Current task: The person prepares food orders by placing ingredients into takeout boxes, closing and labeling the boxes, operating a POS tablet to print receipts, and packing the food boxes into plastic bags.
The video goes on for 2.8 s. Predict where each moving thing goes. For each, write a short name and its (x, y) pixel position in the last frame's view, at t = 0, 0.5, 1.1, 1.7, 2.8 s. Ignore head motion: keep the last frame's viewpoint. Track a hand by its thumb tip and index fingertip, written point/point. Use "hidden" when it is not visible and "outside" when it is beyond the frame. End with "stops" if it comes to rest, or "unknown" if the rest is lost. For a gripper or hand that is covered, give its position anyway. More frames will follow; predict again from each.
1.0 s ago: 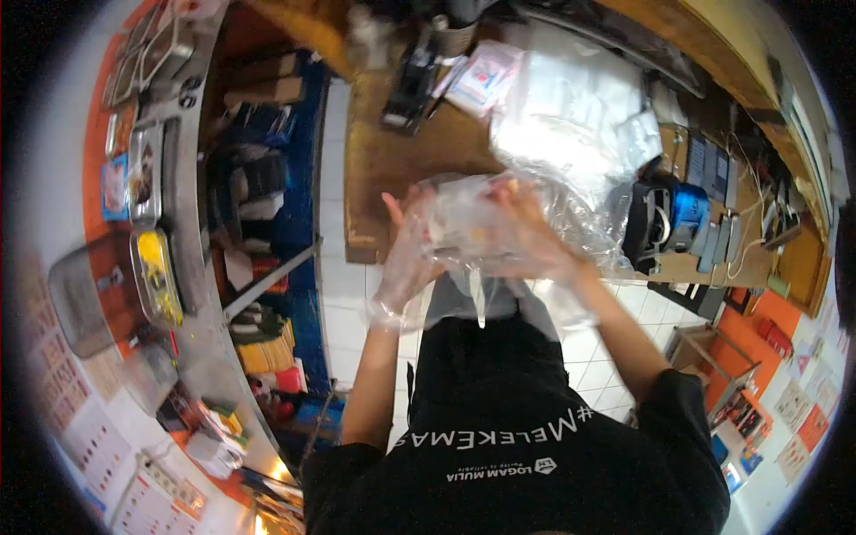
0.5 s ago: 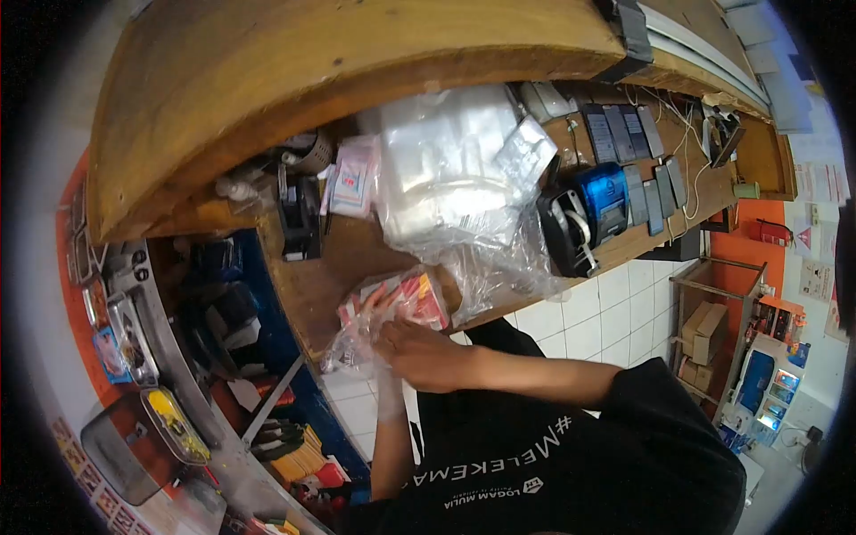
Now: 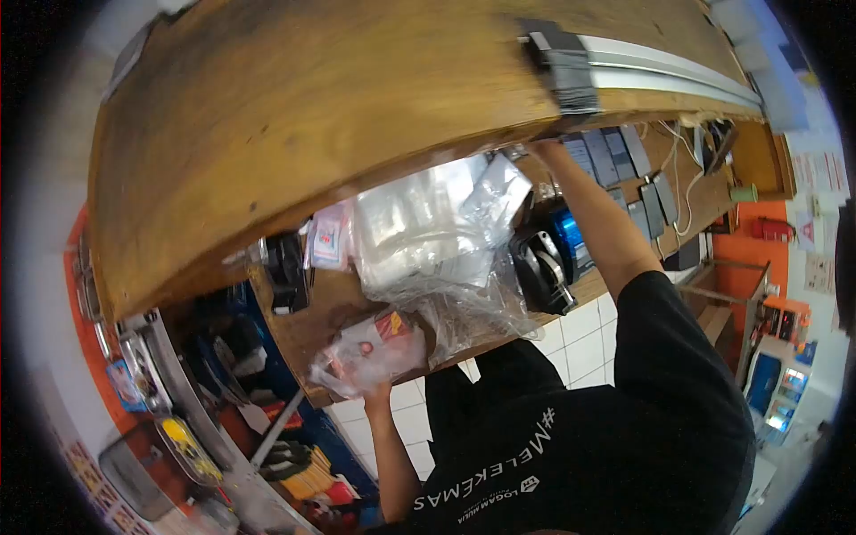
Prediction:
left hand: (370, 354)/(362, 346) (383, 376)/(364, 356) (382, 374)/(362, 354) (378, 369)/(357, 352) (372, 374)/(363, 363)
right hand: (516, 119)/(516, 100) (527, 115)/(535, 99) (532, 127)/(541, 120) (383, 361)/(384, 354) (372, 377)/(365, 358)

